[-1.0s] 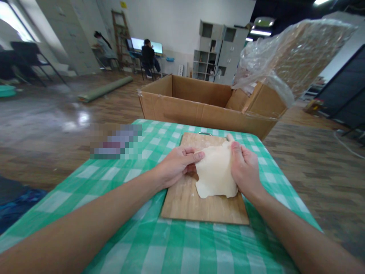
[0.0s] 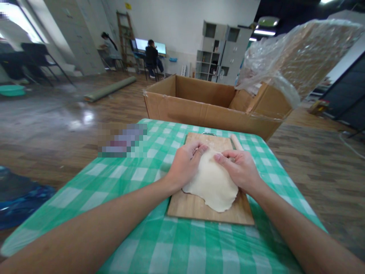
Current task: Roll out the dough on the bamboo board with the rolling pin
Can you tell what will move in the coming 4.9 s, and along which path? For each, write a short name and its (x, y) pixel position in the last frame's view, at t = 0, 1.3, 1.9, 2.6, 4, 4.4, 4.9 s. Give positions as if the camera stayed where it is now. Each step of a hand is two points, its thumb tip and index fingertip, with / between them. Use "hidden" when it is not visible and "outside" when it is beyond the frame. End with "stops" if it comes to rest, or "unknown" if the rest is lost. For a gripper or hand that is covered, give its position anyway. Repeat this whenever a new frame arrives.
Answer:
pale dough sheet: (212, 179) (217, 188) (219, 179) (222, 172) (215, 186) stops
left hand: (208, 148)/(207, 155) (214, 156)/(212, 167) (216, 163)/(210, 167) (215, 160)/(213, 161) (215, 155)/(216, 163) (216, 160)/(215, 164) (214, 160)/(215, 163)
right hand: (214, 156)/(215, 164) (212, 160)/(212, 168) (221, 155)/(218, 161) (226, 151)/(225, 152) (216, 157)/(223, 169) (216, 158)/(224, 170) (215, 162)/(221, 171)

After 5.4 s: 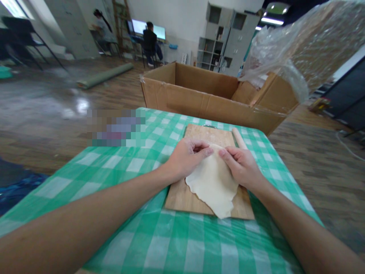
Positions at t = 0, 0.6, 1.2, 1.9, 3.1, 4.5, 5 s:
right hand: (219, 152)/(225, 167) (217, 155)/(226, 168) (216, 157)/(223, 167) (214, 158)/(221, 168) (215, 156)/(214, 159) (222, 151)/(222, 166) (214, 161)/(211, 167)

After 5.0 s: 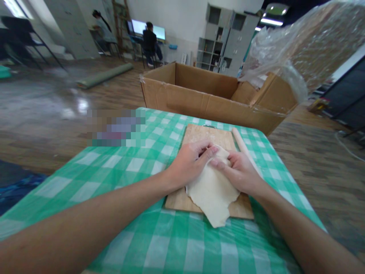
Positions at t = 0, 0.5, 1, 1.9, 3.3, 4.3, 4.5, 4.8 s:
pale dough sheet: (214, 186) (217, 177) (220, 184) (223, 186) (215, 180) (217, 183) (217, 187) (219, 184)
left hand: (217, 149)/(214, 158) (215, 147)/(210, 160) (217, 150)/(213, 162) (217, 154)/(216, 165) (213, 148)/(211, 157) (216, 149)/(216, 162) (220, 154)/(217, 165) (222, 152)/(217, 165)
right hand: (213, 160)/(210, 166) (222, 149)/(223, 164) (215, 160)/(212, 162) (212, 169)/(212, 157) (220, 152)/(215, 157) (225, 146)/(226, 164) (219, 153)/(218, 162) (224, 148)/(228, 165)

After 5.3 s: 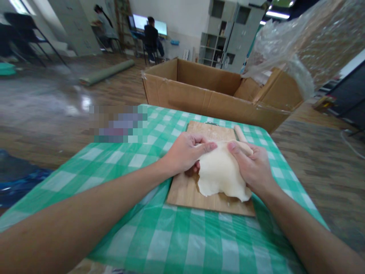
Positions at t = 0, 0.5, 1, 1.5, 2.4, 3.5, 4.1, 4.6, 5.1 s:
pale dough sheet: (222, 172) (211, 176) (214, 173) (212, 182) (215, 179) (216, 181) stops
left hand: (218, 144)/(208, 154) (209, 136)/(206, 149) (213, 135)/(210, 150) (219, 139)/(216, 154) (213, 137)/(211, 150) (218, 157)/(216, 151) (221, 161)/(216, 164) (219, 158)/(216, 159) (220, 158)/(213, 151)
right hand: (229, 145)/(231, 157) (218, 152)/(217, 156) (222, 147)/(225, 163) (220, 147)/(226, 165) (218, 152)/(216, 161) (218, 152)/(219, 160) (219, 152)/(222, 161) (218, 151)/(221, 158) (217, 155)/(214, 157)

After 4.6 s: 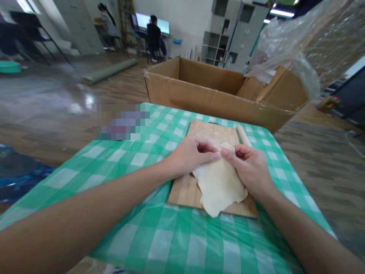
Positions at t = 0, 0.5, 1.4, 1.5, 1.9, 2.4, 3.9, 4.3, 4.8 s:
pale dough sheet: (220, 180) (220, 181) (229, 162) (230, 162) (223, 160) (222, 153) (217, 152) (214, 153) (217, 163)
left hand: (222, 157)/(218, 159) (222, 158)/(215, 151) (242, 165)/(233, 150) (243, 165)/(236, 151) (230, 153)/(225, 151) (235, 159)/(230, 149) (220, 152)/(220, 148) (215, 151)/(213, 151) (221, 154)/(221, 158)
right hand: (220, 151)/(224, 158) (219, 155)/(216, 156) (235, 143)/(226, 135) (232, 146)/(226, 141) (221, 150)/(217, 146) (233, 141)/(231, 139) (233, 150)/(236, 151) (227, 154)/(232, 151) (223, 149)/(223, 158)

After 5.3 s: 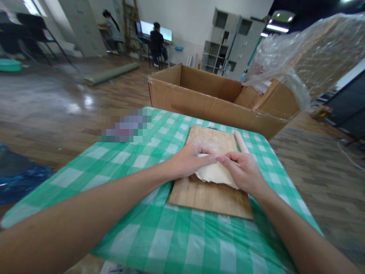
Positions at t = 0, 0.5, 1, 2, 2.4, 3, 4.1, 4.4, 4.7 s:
pale dough sheet: (216, 171) (218, 166) (217, 164) (210, 170) (210, 172) (210, 172) (210, 163) (211, 160) (214, 165)
left hand: (220, 158)/(219, 165) (216, 151)/(209, 159) (215, 150)/(217, 155) (214, 160)/(214, 150) (220, 185)/(213, 154) (210, 191)/(215, 153) (212, 158)/(214, 153) (215, 154)/(213, 147) (215, 162)/(218, 156)
right hand: (218, 158)/(223, 172) (225, 152)/(232, 170) (220, 162)/(223, 168) (221, 160)/(229, 177) (213, 176)/(209, 152) (214, 195)/(212, 151) (214, 163)/(213, 158) (214, 164)/(214, 163) (222, 160)/(214, 154)

